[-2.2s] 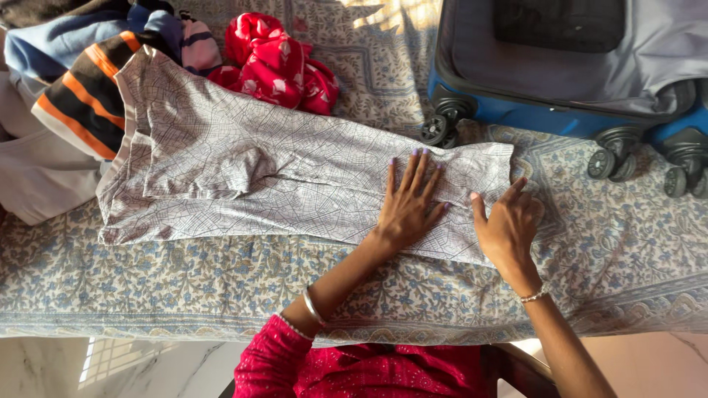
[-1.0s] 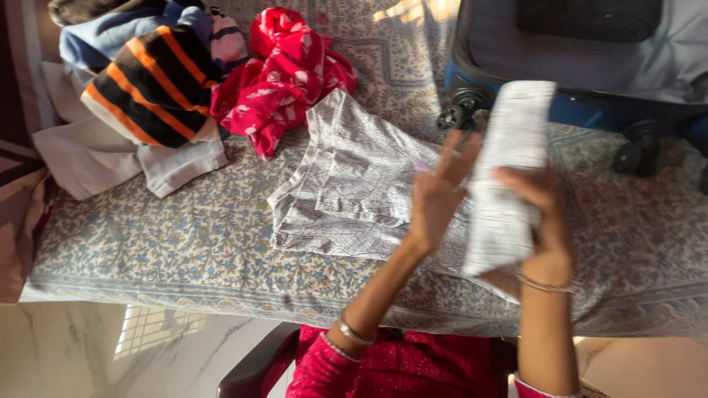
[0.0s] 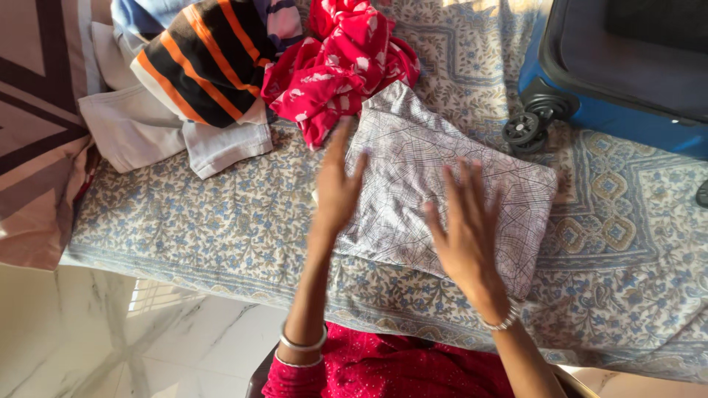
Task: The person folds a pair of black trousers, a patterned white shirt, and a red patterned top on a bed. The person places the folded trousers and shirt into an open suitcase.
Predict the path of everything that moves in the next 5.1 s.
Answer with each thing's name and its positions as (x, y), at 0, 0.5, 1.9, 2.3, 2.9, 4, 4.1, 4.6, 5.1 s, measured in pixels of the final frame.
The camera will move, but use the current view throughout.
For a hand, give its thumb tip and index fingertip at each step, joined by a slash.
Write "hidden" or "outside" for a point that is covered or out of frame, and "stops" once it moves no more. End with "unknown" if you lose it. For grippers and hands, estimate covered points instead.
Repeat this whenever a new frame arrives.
white patterned T-shirt: (437, 193) (442, 200) (475, 221) (473, 207) (477, 208) (448, 230) (448, 228) stops
left hand: (367, 154)/(346, 120) (459, 188)/(454, 152) (426, 257)/(408, 199) (534, 291)/(528, 232) (518, 274)/(504, 224) (353, 199)/(371, 196) (346, 209)/(370, 198) (351, 198)/(348, 202) (355, 194)/(346, 188)
right hand: (426, 205)/(450, 165) (516, 238)/(577, 223) (475, 207)/(493, 173) (535, 165)/(529, 170) (536, 188)/(554, 176) (464, 257)/(422, 233) (453, 273)/(437, 227) (515, 189)/(520, 188) (530, 188)/(524, 190)

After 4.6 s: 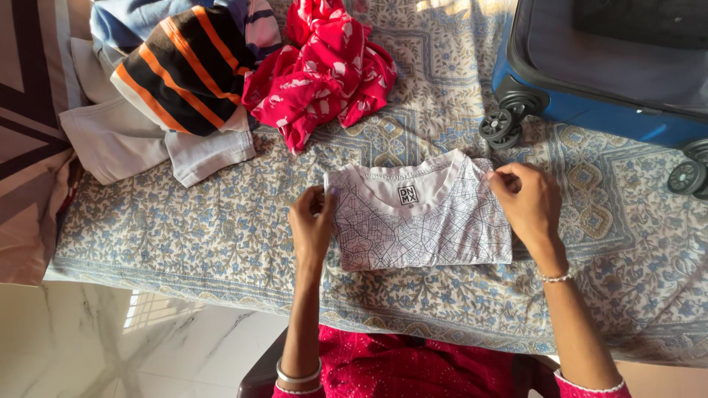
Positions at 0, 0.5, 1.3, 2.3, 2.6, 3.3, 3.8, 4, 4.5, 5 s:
white patterned T-shirt: (420, 218) (422, 214) (424, 213) (641, 33) (611, 73) (612, 67) (644, 45) stops
red patterned top: (319, 73) (319, 73) (319, 73) (319, 73) (319, 73) (319, 73) (319, 73) (319, 73) (334, 65) (425, 111)
left hand: (334, 192)/(333, 196) (338, 187)/(330, 182) (342, 184)/(336, 177) (537, 6)/(547, 21) (542, 46)/(538, 51) (557, 75)/(559, 71) (502, 55)/(508, 41) (361, 92)/(356, 58) (361, 131)/(353, 124) (389, 127)/(362, 88)
right hand: (492, 176)/(497, 175) (507, 175)/(502, 177) (507, 175)/(502, 187) outside (663, 67)/(687, 66) (644, 92)/(649, 82) (640, 43)/(625, 47) (485, 91)/(481, 90) (391, 115)/(381, 109) (518, 91)/(509, 87)

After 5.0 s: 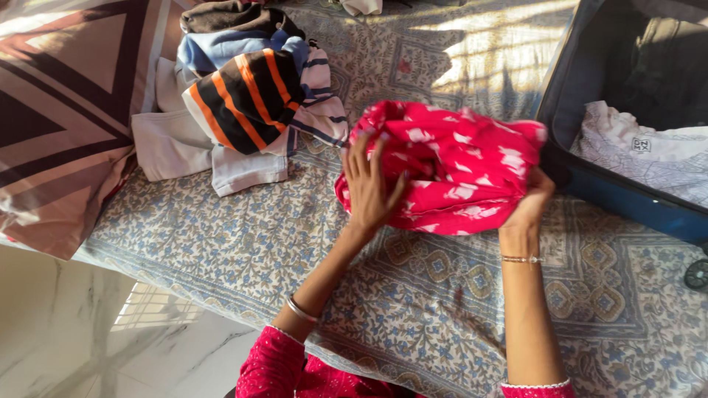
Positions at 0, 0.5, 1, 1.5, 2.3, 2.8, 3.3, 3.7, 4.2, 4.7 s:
red patterned top: (442, 168) (451, 143) (429, 158) (419, 159) (478, 176) (439, 135) (428, 154) (434, 151) (410, 162) (380, 163)
left hand: (406, 177)/(386, 140) (372, 100)/(356, 81) (326, 124)/(336, 118) (410, 148)/(418, 123) (399, 172)/(390, 151) (282, 125)/(287, 113) (426, 171)/(421, 144) (385, 128)/(396, 117) (321, 86)/(328, 104) (289, 116)/(302, 118)
right hand: (533, 164)/(524, 159) (552, 153)/(557, 142) (530, 167)/(517, 160) (437, 169)/(457, 143) (599, 151)/(571, 137) (642, 156)/(614, 124) (589, 170)/(585, 151) (611, 179)/(605, 159) (553, 172)/(548, 162) (492, 204)/(482, 188)

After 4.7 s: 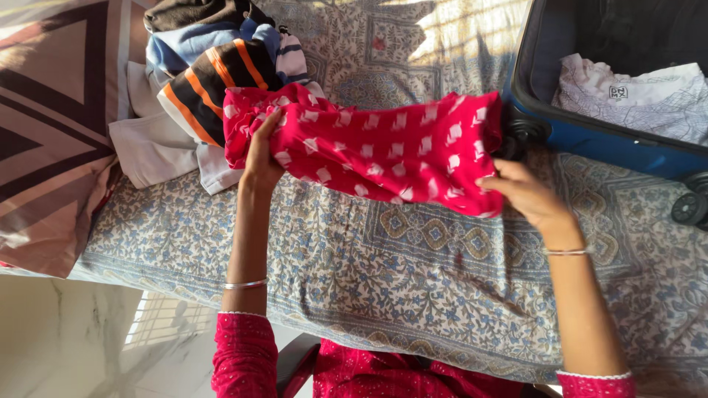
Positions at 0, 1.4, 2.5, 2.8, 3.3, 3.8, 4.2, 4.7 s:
red patterned top: (371, 149) (424, 124) (385, 176) (390, 175) (369, 180) (383, 170) (382, 167) outside
left hand: (275, 111)/(289, 112) (220, 111)/(235, 104) (244, 163)/(259, 160) (245, 167)/(256, 162) (230, 183)/(198, 142) (229, 175)/(222, 169) (237, 144)/(260, 144) outside
right hand: (485, 176)/(474, 162) (652, 60)/(626, 49) (467, 213)/(471, 209) (511, 160)/(510, 155) (499, 194)/(492, 168) (535, 159)/(526, 161) (504, 115)/(485, 123) outside

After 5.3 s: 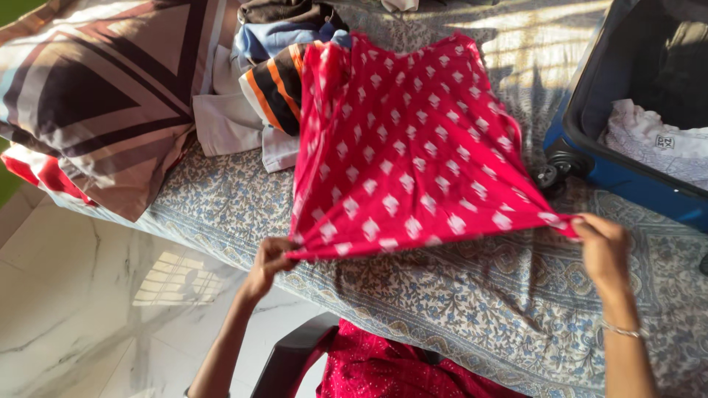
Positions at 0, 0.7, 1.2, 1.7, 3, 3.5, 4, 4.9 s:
red patterned top: (409, 155) (427, 166) (430, 174) (423, 176) (416, 194) (398, 186) (412, 199) (411, 189)
left hand: (294, 260)/(295, 262) (341, 147)/(335, 120) (321, 93)/(316, 90) (335, 113)/(325, 85) (331, 115)/(368, 119) (298, 136)/(350, 136) (386, 173)/(398, 161) (320, 126)/(308, 82)
right hand: (577, 219)/(567, 220) (400, 152)/(402, 149) (358, 87)/(376, 79) (507, 72)/(497, 68) (418, 124)/(412, 84) (474, 217)/(463, 195) (395, 151)/(385, 138) (437, 94)/(437, 75)

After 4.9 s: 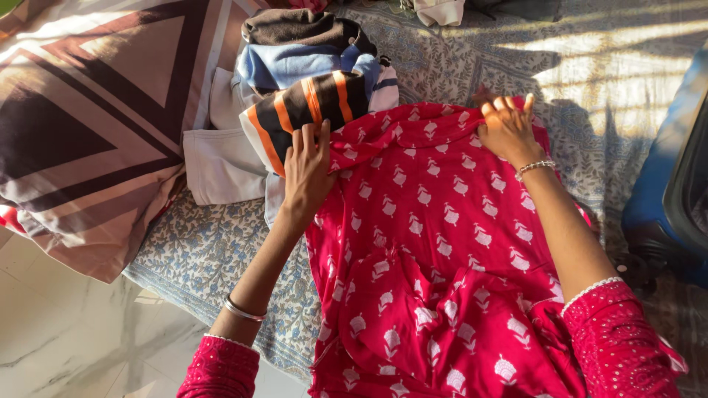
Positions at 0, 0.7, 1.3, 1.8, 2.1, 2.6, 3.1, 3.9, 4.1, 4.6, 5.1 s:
red patterned top: (448, 249) (496, 225) (469, 236) (470, 231) (471, 231) (480, 244) (473, 243) (470, 234) (472, 233) (470, 246) (466, 236)
left hand: (339, 173)/(325, 122) (379, 98)/(373, 71) (397, 92)/(404, 70) (429, 283)/(436, 255) (407, 229)/(401, 215) (385, 212)/(383, 188) (368, 217)/(375, 196) (402, 226)/(384, 214) (396, 234)/(380, 222) (387, 140)/(388, 139) (403, 80)/(400, 75)
right hand: (481, 125)/(482, 101) (680, 127)/(674, 125) (571, 127)/(575, 106) (510, 288)/(499, 264) (558, 244)/(552, 239) (612, 277)/(592, 245) (593, 250)/(583, 230) (601, 224)/(600, 210) (602, 221)/(601, 211) (603, 143)/(604, 143) (581, 105)/(584, 105)

